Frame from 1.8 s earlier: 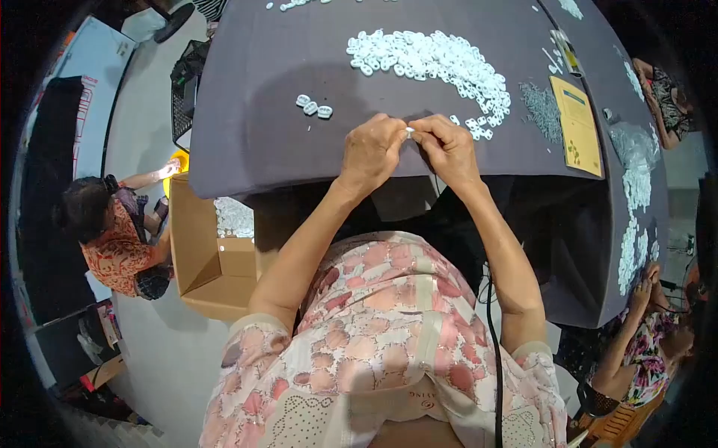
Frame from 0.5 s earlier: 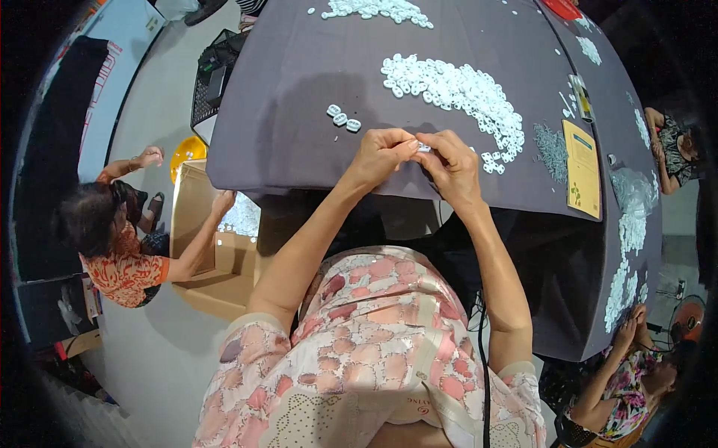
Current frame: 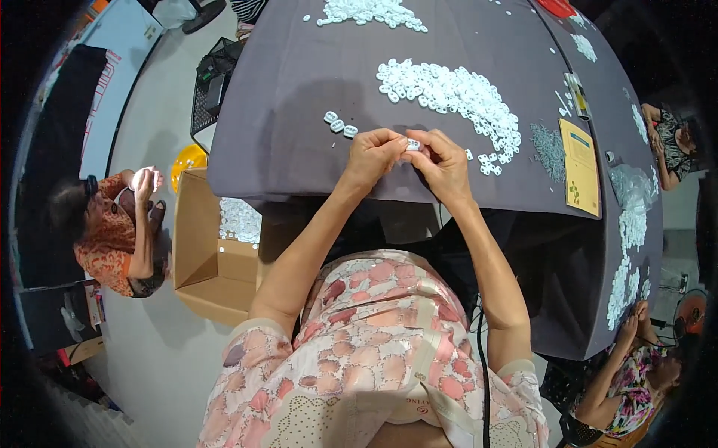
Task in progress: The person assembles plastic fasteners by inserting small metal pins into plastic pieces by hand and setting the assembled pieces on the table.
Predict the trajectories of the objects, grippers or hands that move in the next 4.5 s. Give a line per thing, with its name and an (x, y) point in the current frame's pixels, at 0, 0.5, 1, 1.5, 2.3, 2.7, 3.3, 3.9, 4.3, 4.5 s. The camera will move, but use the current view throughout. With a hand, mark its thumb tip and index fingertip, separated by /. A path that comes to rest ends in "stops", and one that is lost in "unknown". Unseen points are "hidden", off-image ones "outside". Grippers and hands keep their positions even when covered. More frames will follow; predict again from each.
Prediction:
white oval plastic fastener: (413, 144) (343, 126) (315, 127) stops
small metal pin: hidden hidden hidden hidden hidden hidden hidden hidden (430, 149) (416, 151)
left hand: (404, 137)/(408, 145) (339, 121)/(339, 126) (321, 112)/(315, 123) (325, 122)/(327, 117) (363, 129)/(368, 124) (425, 109)/(427, 104) (441, 118)/(443, 114) (432, 127)/(433, 125) (425, 154)/(424, 149) (413, 156)/(412, 151)
right hand: (407, 155)/(410, 135) (413, 152)/(413, 142) (412, 154)/(412, 145) (428, 163)/(426, 155) (533, 160)/(534, 159) (501, 154)/(505, 155) (466, 164)/(471, 164) (462, 163)/(467, 163) (435, 150)/(433, 152) (420, 152)/(420, 154)

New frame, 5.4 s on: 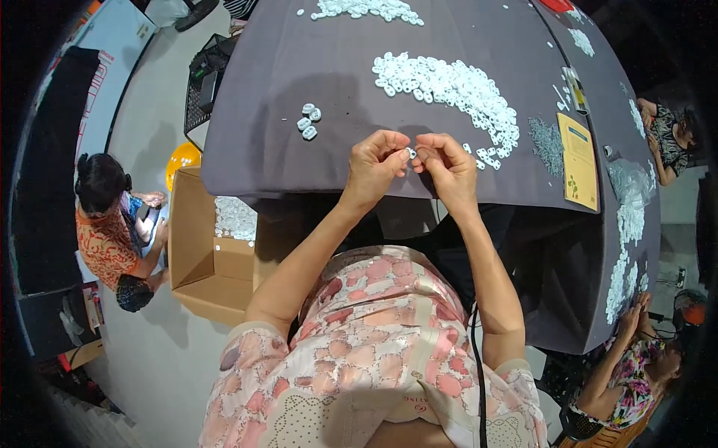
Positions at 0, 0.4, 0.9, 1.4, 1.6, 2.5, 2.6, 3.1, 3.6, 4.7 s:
small white two-hole plastic insert: (411, 153) (411, 156) (409, 160) (413, 157) (411, 154) (396, 130) (394, 127) (396, 129) (412, 131) (408, 147)
small metal pin: (413, 151) (414, 154) (414, 158) (414, 161) (413, 151) (397, 124) (395, 121) (398, 122) hidden (410, 143)
left hand: (406, 151)/(407, 141) (408, 155)/(411, 146) (405, 152)/(408, 144) (407, 152)/(409, 143) (406, 151)/(407, 140) (391, 129)/(392, 131) (390, 128)/(391, 130) (393, 130)/(393, 130) (403, 128)/(405, 129) (404, 141)/(405, 143)
right hand: (427, 153)/(418, 141) (426, 155)/(417, 140) (419, 153)/(413, 141) (420, 152)/(415, 150) (418, 152)/(415, 155) (396, 85)/(399, 81) (396, 84)/(399, 82) (401, 95)/(404, 93) (430, 124)/(426, 112) (425, 132)/(421, 121)

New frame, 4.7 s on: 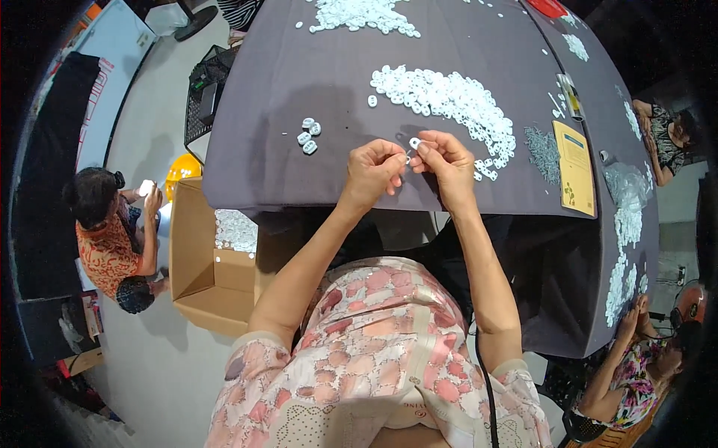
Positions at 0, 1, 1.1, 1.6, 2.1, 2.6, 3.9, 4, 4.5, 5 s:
white oval plastic fastener shell: (415, 143) (416, 149) (415, 149) (413, 153) (411, 153) (410, 155) (413, 166) stops
right hand: (423, 145)/(419, 134) (420, 152)/(408, 140) (419, 152)/(407, 141) (419, 155)/(411, 148) (414, 159)/(407, 149) (415, 162)/(409, 151) (421, 170)/(418, 163) stops

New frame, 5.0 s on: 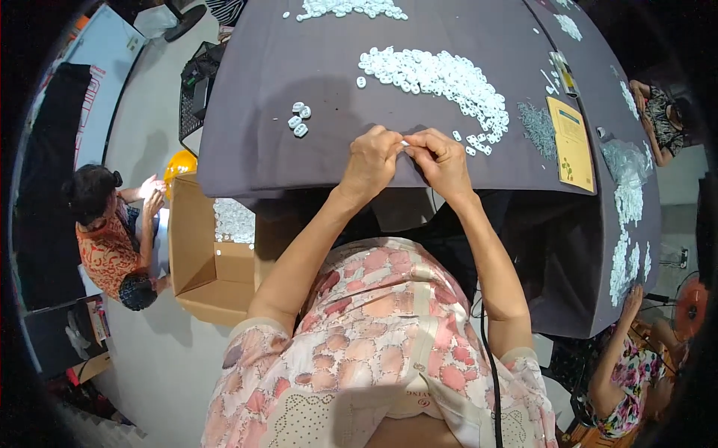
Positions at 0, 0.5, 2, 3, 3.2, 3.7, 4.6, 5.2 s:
white oval plastic fastener shell: (404, 143) (405, 145) (399, 145) (324, 125) stops
small white two-hole plastic insert: hidden hidden (458, 136) (458, 136) (458, 136) (458, 136) (458, 136) (420, 135)
small metal pin: hidden hidden hidden hidden hidden hidden (509, 129) (423, 136)
left hand: (399, 144)/(400, 138) (398, 147)/(401, 142) (389, 143)/(386, 144) (315, 124)/(310, 128) (318, 122)/(312, 127) (320, 121)/(316, 122) (449, 133)/(451, 129) (419, 136)/(422, 138)
right hand: (413, 149)/(409, 141) (413, 149)/(412, 145) (527, 138)/(526, 136) (534, 141)/(531, 136) (530, 137)/(530, 134) (528, 135)/(531, 138) (516, 139)/(514, 132) (432, 137)/(427, 136)

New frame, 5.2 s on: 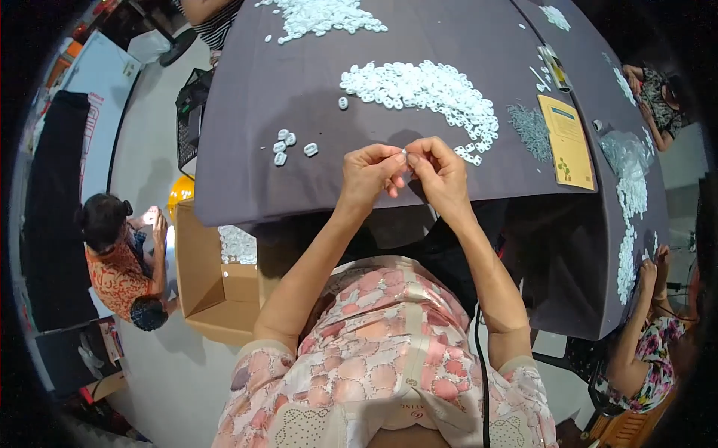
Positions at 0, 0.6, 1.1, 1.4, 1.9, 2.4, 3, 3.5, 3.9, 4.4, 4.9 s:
white oval plastic fastener shell: (343, 102) (343, 102) (343, 102) (343, 102) (343, 102) (343, 102) (343, 102) (343, 102) (343, 102) (368, 118) (395, 136)
small white two-hole plastic insert: (403, 153) (394, 166) (395, 164) (392, 163) (393, 165) (394, 167) (393, 169) (394, 164) (390, 153) (373, 142) (382, 150)
small metal pin: (406, 153) (398, 162) (400, 161) (397, 160) (397, 163) (398, 166) (397, 163) (397, 160) (388, 150) (374, 137) (384, 144)
left hand: (402, 154)/(406, 155) (395, 164)/(399, 160) (396, 164)/(400, 156) (387, 160)/(393, 160) (389, 160)/(396, 163) (389, 160)/(397, 164) (392, 162)/(397, 163) (392, 159)/(395, 158) (388, 152)/(390, 152) (371, 142)/(373, 141) (380, 149)/(382, 147)
right hand: (416, 153)/(411, 153) (402, 162)/(399, 159) (404, 159)/(400, 157) (404, 161)/(397, 157) (405, 165)/(398, 161) (404, 165)/(398, 159) (402, 165)/(397, 157) (403, 159)/(399, 147) (404, 126)/(396, 118) (347, 107)/(351, 98) (400, 137)/(394, 126)

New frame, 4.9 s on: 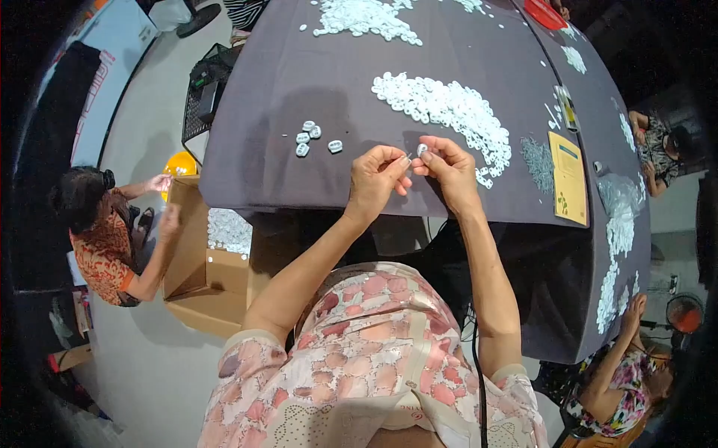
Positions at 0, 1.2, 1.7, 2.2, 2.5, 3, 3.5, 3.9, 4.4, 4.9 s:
white oval plastic fastener shell: (422, 149) (415, 160) (417, 161) (422, 166) (425, 172) (423, 176) (422, 176) (423, 174) hidden hidden
left hand: (405, 158)/(406, 157) (408, 163)/(411, 161) (409, 164)/(412, 163) (413, 169)/(416, 166) (411, 171)/(416, 162) (417, 175)/(418, 170) (416, 175)/(417, 170) (415, 176)/(418, 171) (414, 178)/(410, 182) (406, 172)/(406, 171)
right hand: (425, 150)/(420, 139) (420, 161)/(414, 152) (418, 166)/(415, 153) (424, 170)/(422, 162) (428, 176)/(425, 169) (433, 180)/(425, 172) (433, 181)/(426, 172) (432, 183)/(426, 174) (431, 182)/(426, 175) (418, 182)/(420, 171)

